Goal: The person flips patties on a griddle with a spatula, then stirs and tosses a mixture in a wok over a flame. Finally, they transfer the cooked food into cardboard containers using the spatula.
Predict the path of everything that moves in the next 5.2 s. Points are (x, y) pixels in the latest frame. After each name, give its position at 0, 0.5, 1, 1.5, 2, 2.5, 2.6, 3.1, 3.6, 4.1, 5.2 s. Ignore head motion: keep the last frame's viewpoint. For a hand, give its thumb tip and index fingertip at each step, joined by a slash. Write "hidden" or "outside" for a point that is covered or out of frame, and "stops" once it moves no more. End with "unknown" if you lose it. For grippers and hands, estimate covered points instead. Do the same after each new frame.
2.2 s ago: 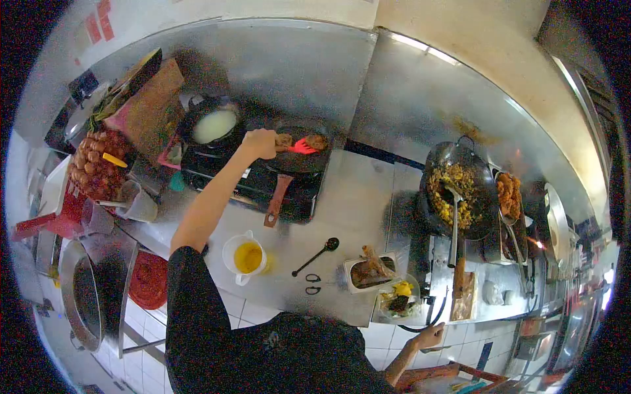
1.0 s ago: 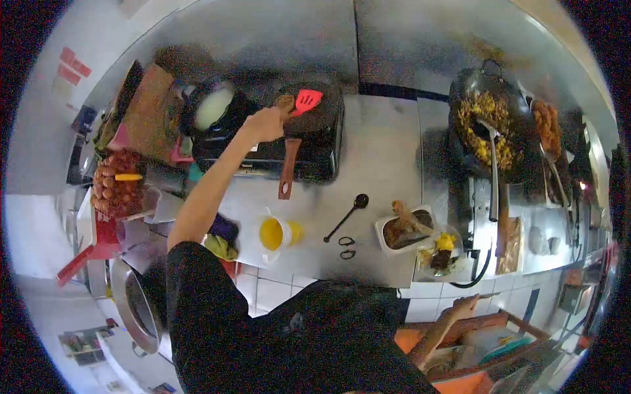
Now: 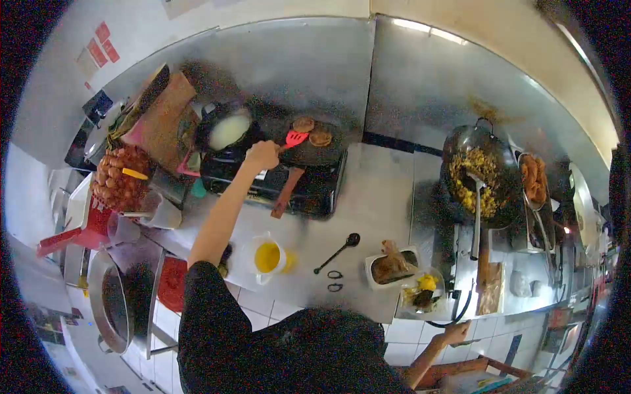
red slotted spatula: (289, 144) (288, 127) (292, 138) (289, 141) (290, 147) (292, 137) (289, 140) (290, 151) (290, 152) (291, 139) (316, 138)
browned patty: (303, 125) (302, 111) (305, 140) (304, 140) (304, 140) (303, 140) (302, 142) (302, 142) (302, 143) (302, 143) (296, 140)
left hand: (275, 154)/(276, 148) (273, 146)/(275, 135) (277, 154)/(279, 146) (275, 156)/(279, 153) (279, 156)/(280, 158) (281, 144)/(286, 141) (281, 147)/(283, 144) (279, 165)/(282, 163) (282, 165)/(283, 165) (286, 150)/(289, 148) (314, 148)/(315, 143)
right hand: (470, 322)/(467, 318) (453, 295)/(446, 295) (438, 281)/(427, 282) (445, 290)/(434, 298) (439, 286)/(429, 290) (311, 221)/(313, 229) (297, 198)/(295, 208) (291, 182)/(284, 197) (292, 182)/(287, 199) stops

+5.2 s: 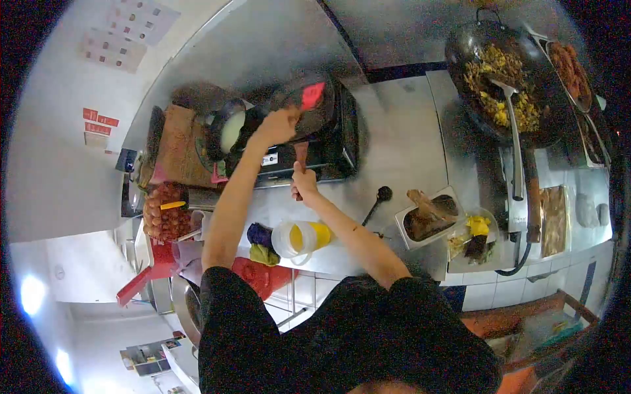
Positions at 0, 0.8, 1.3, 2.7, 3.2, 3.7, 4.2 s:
red slotted spatula: (306, 104) (259, 130) (260, 147) (263, 154) stops
left hand: (294, 120)/(297, 114) (248, 163)/(244, 149) (270, 174)/(266, 169) (294, 165)/(306, 172) (292, 171)/(289, 168) (514, 271)/(513, 265) (527, 278)/(527, 271)
right hand: (294, 159)/(296, 179) (329, 204)/(328, 209) (408, 254)/(405, 255) (432, 266)/(429, 265) (524, 282)/(512, 283) (511, 237)/(509, 238) (515, 239)/(511, 244)

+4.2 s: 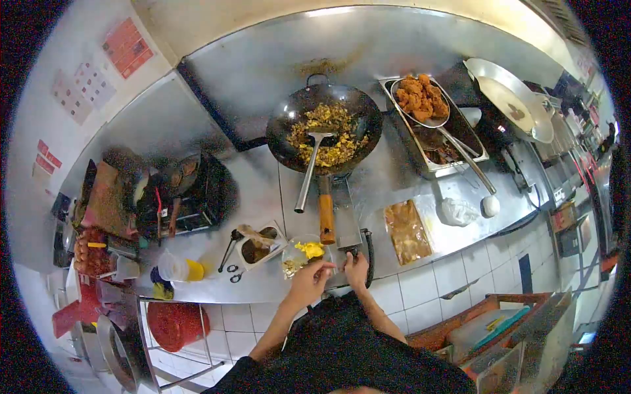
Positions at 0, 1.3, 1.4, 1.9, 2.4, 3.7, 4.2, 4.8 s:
long metal wok spatula: (310, 169) (299, 167) (292, 162) (309, 151) (291, 157) (310, 152) (294, 155) (308, 145)
left hand: (329, 271)/(332, 267) (284, 193)/(289, 171) (274, 186)/(281, 168) (296, 174)/(298, 162) (272, 181)/(280, 165) (295, 173)/(298, 160) (278, 177)/(284, 163) (296, 166)/(300, 151)
right hand: (349, 252)/(349, 258) (320, 209)/(325, 214) (315, 211)/(320, 214) (294, 212)/(299, 215) (289, 214)/(293, 217) (294, 212)/(301, 216) (315, 214)/(321, 214) (313, 215)/(318, 216)

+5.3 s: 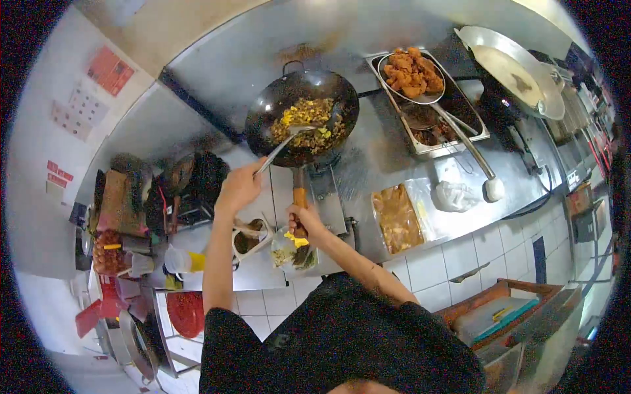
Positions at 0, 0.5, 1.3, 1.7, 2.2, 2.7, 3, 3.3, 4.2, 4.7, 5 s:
long metal wok spatula: (278, 149) (285, 150) (225, 153) (260, 112) (280, 86) (243, 145) (258, 142) (269, 128) (276, 137) (275, 153) (273, 146)
left hand: (261, 168)/(268, 153) (268, 176)/(272, 162) (208, 157)/(210, 167) (237, 109)/(237, 119) (245, 74)/(244, 78) (199, 147)/(210, 133) (230, 151)/(238, 141) (246, 135)/(254, 126) (257, 158)/(262, 148) (260, 179)/(264, 167) (254, 171)/(259, 162)
right hand: (289, 205)/(293, 208) (286, 211)/(290, 214) (287, 209)/(291, 210) (317, 204)/(322, 208) (389, 142)/(402, 143) (376, 156)/(387, 162) (345, 182)/(352, 194) (321, 193)/(328, 204) (304, 199)/(307, 207) stops

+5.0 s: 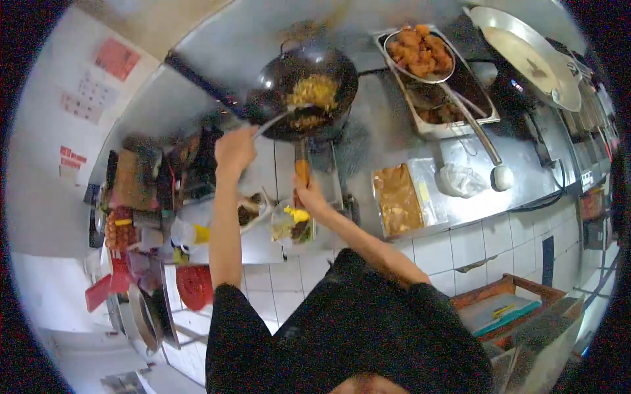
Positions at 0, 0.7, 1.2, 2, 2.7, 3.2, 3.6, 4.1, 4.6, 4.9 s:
long metal wok spatula: (273, 121) (268, 135) (261, 146) (275, 155) (268, 142) (266, 151) (263, 163) stops
left hand: (246, 145)/(251, 136) (241, 156)/(249, 142) (222, 172)/(226, 156) (252, 204)/(251, 205) (229, 182)/(227, 168) (224, 178)/(222, 162) (267, 251)/(267, 245) (286, 238)/(286, 233) (276, 234)/(276, 232) (288, 236)/(288, 233)
right hand: (294, 176)/(296, 180) (386, 223)/(381, 227) (372, 230)/(370, 233) (303, 177)/(286, 185) (338, 216)/(335, 222) (343, 217)/(333, 223) (337, 220)/(327, 223) (339, 225)/(342, 231) (318, 229)/(322, 231) (310, 237)/(310, 238)

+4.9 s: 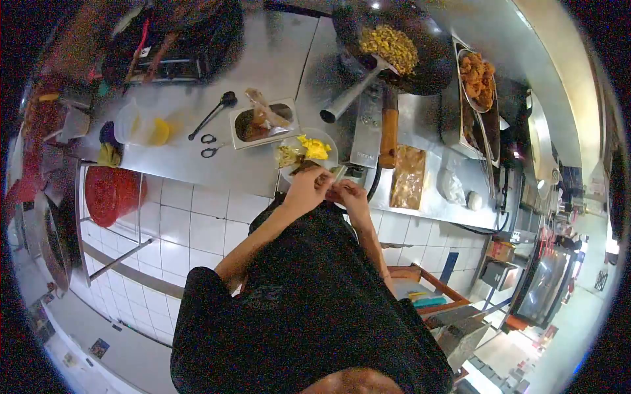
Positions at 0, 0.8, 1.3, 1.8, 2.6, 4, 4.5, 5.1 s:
long metal wok spatula: (358, 89) (358, 89) (358, 89) (358, 89) (358, 89) (383, 61) (390, 51) (395, 35)
small plastic bag of green herbs: (337, 175) (356, 192) (387, 186) (514, 75) (470, 30) hidden hidden hidden
left hand: (331, 182)/(330, 178) (355, 190)/(350, 186) (388, 198)/(391, 186) (326, 193)/(327, 183) (305, 147)/(303, 139) (360, 60)/(368, 55) (369, 55)/(377, 49) (365, 37)/(373, 32)
right hand: (336, 186)/(334, 186) (362, 190)/(366, 189) (397, 189)/(389, 178) (499, 66)/(529, 75) (461, 23)/(490, 23) (399, 132)/(400, 139) (396, 136)/(400, 140) (367, 134)/(371, 143)

